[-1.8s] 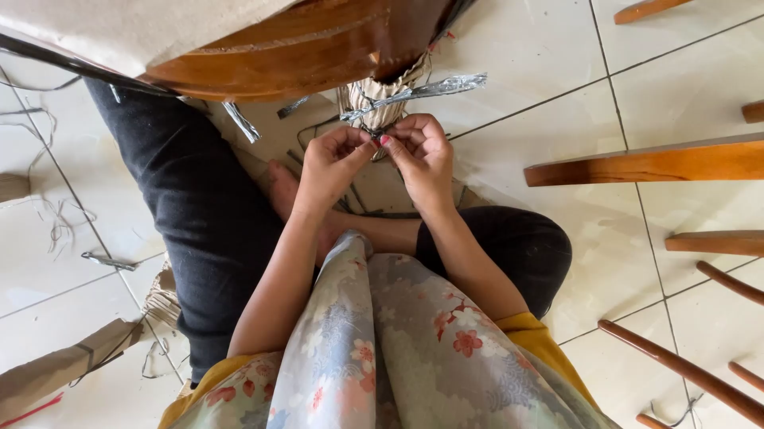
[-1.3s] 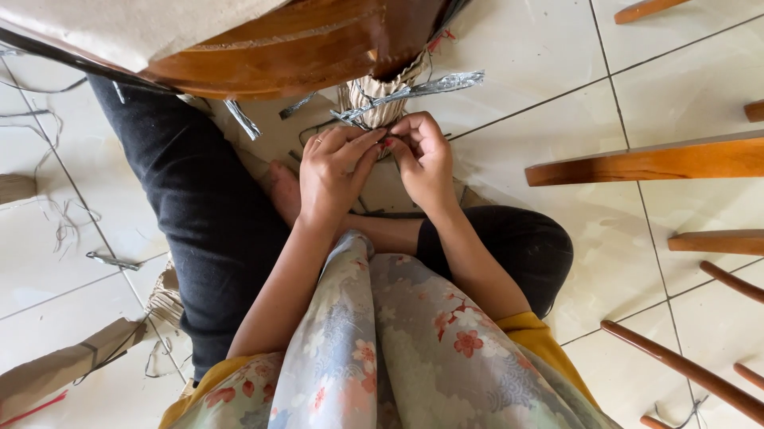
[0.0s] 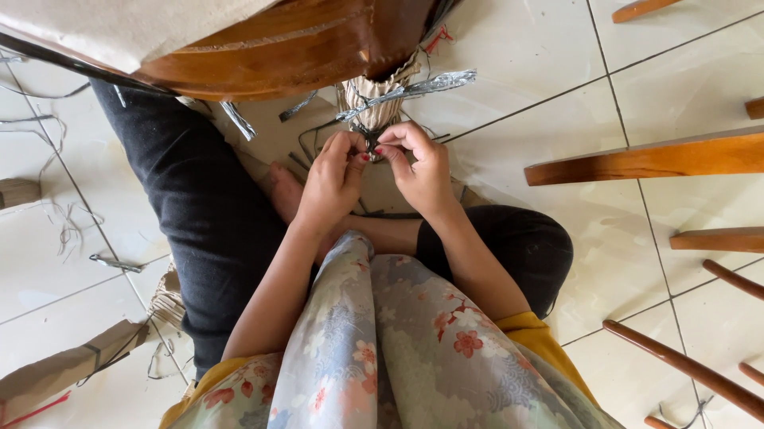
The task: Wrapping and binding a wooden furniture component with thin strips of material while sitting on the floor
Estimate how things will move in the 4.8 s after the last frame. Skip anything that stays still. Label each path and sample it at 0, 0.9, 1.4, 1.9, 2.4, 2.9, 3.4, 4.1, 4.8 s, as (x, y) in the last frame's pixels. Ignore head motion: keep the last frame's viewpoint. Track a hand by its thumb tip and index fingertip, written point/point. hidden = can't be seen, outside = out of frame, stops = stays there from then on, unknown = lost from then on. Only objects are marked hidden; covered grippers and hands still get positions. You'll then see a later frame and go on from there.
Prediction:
dark gray plastic tying strip: (371, 143) (376, 129) (396, 132) stops
dark gray plastic tying strip: hidden hidden hidden (448, 97) (479, 88) (458, 108) (411, 159) (392, 185) (404, 193)
left hand: (368, 153)/(365, 153) (327, 133)/(337, 135) (345, 165)/(344, 161) (344, 168)/(344, 162) (345, 169)/(343, 162) (342, 167)/(339, 161) (333, 172)/(332, 164) (333, 143)/(335, 126) (385, 213)/(387, 208)
right hand: (374, 142)/(379, 139) (450, 107)/(450, 112) (408, 171)/(412, 176) (438, 136)/(439, 131) (473, 114)/(468, 111) (466, 121)/(457, 120) (433, 186)/(424, 192) (404, 198)/(407, 198) (411, 198)/(403, 195)

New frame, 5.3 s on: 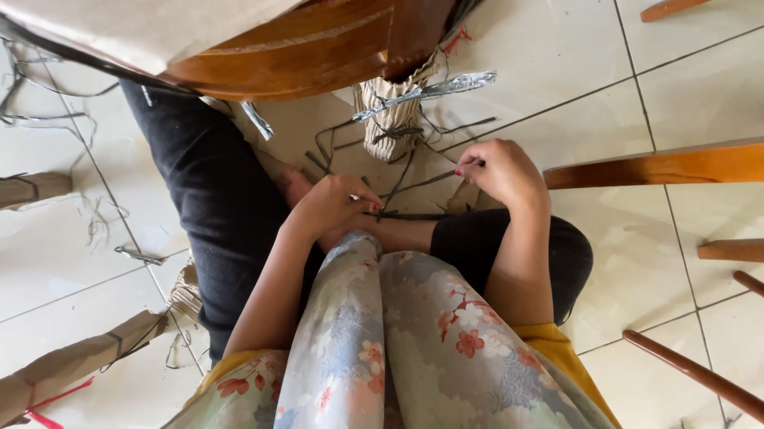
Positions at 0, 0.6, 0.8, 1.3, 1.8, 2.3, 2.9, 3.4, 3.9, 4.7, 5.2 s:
dark gray plastic tying strip: (424, 182) (413, 168) (445, 140) (430, 127) (353, 143) (354, 136) (347, 140) (372, 150) (409, 137) (378, 159) (385, 159)
left hand: (373, 208)/(379, 205) (357, 198)/(358, 195) (352, 194)/(352, 193) (333, 183)/(337, 168) (333, 130)/(329, 95) (343, 137)/(356, 136) (349, 156)/(351, 155) (368, 158)/(366, 138) (376, 169)/(365, 138) stops
right hand: (463, 174)/(462, 172) (458, 157)/(452, 149) (490, 133)/(485, 128) (444, 108)/(444, 102) (422, 128)/(421, 133) (413, 136)/(411, 139) (413, 132)/(411, 136) (411, 136)/(407, 137) (416, 144)/(420, 142) (406, 134)/(419, 149) (403, 146)/(411, 160)

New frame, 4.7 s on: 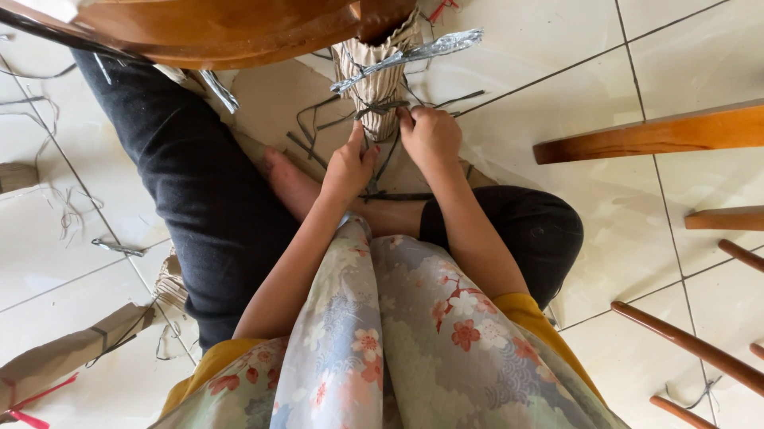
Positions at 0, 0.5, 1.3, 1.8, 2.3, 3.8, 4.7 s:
dark gray plastic tying strip: (372, 142) (380, 141) (384, 146) (392, 149) (396, 145) (392, 147) (391, 149)
left hand: (372, 153)/(357, 122) (374, 154)/(356, 123) (380, 148)/(382, 160) (387, 157)/(391, 153) (398, 152)/(405, 147) (396, 170)/(397, 135) (394, 171)/(398, 143)
right hand: (401, 114)/(415, 130) (398, 127)/(406, 141) (397, 153)/(411, 166) (394, 185)/(404, 194) (390, 193)/(402, 197) (379, 156)/(400, 163) (389, 149)/(398, 156)

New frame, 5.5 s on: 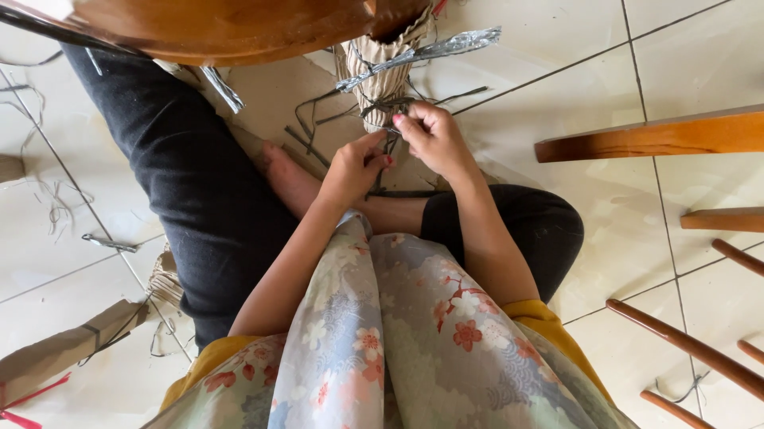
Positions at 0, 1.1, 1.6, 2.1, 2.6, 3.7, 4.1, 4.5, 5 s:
dark gray plastic tying strip: (392, 131) (390, 137) (385, 137) (386, 140) (395, 148) (392, 142) (385, 151) (383, 139) (381, 136)
left hand: (388, 164)/(387, 136) (386, 174)/(387, 130) (377, 138)/(390, 131) (382, 146)/(379, 144) (379, 153)/(382, 151) (384, 153)/(391, 140) (383, 155)/(385, 149) (348, 140)/(354, 141) (359, 130)/(357, 127)
right hand: (400, 120)/(407, 138) (399, 143)/(396, 139) (398, 141)/(405, 140) (399, 142)/(401, 139) (414, 144)/(419, 145) (395, 142)/(397, 140) (390, 154)/(396, 159) (396, 147)/(400, 147) (389, 162)/(398, 163)

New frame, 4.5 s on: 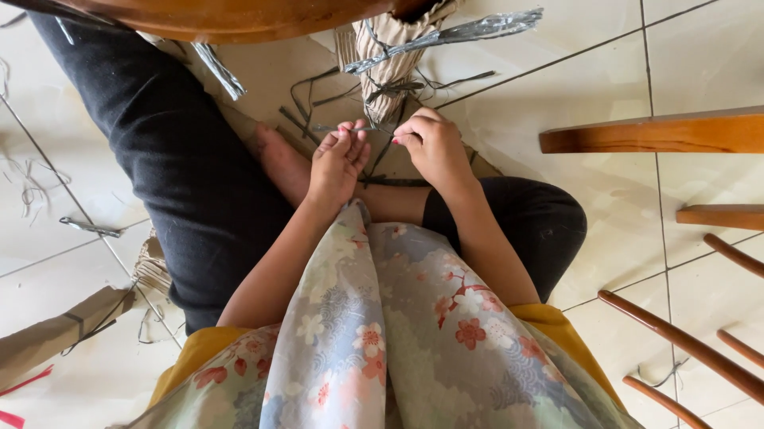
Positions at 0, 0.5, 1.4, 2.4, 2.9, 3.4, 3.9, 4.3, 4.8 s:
dark gray plastic tying strip: (380, 129) (377, 125) (392, 116) (390, 126) (389, 120) stops
left hand: (341, 128)/(349, 129) (353, 118)/(350, 115) (385, 124)/(380, 119) (394, 128)/(390, 125) (391, 129)/(388, 123) (387, 123)/(387, 124) stops
right hand: (395, 138)/(399, 137) (387, 153)/(396, 155) (416, 128)/(412, 130) (377, 166)/(383, 158) (389, 132)/(393, 126) (390, 137)/(396, 131) (397, 131)/(393, 121) (398, 123)/(408, 109) (398, 121)/(408, 107)

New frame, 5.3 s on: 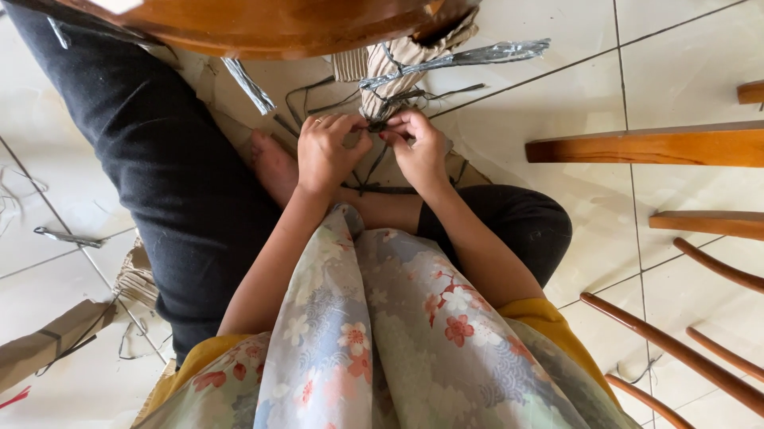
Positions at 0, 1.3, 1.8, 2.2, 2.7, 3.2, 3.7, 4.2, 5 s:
wooden chair wrapped in cardboard: (322, 26) (322, 26) (322, 26) (322, 26) (322, 26) (322, 26) outside outside outside
dark gray plastic tying strip: (288, 127) (316, 153) (311, 130) (380, 149) (368, 151) (442, 155) (397, 86) (392, 91) (347, 86)
left hand: (367, 131)/(365, 125) (363, 205)/(365, 201) (371, 211)/(376, 202) (371, 217)/(382, 195) (364, 220)/(373, 194) (360, 210)/(369, 186) (327, 87)/(201, 23) (337, 87)/(285, 20) (272, 1)/outside
right hand: (381, 132)/(390, 122) (360, 182)/(363, 174) (331, 149)/(335, 147) (420, 120)/(429, 114) (392, 165)/(391, 160) (455, 81)/(451, 81) (386, 96)/(401, 77) (388, 107)/(404, 97) (335, 102)/(370, 98)

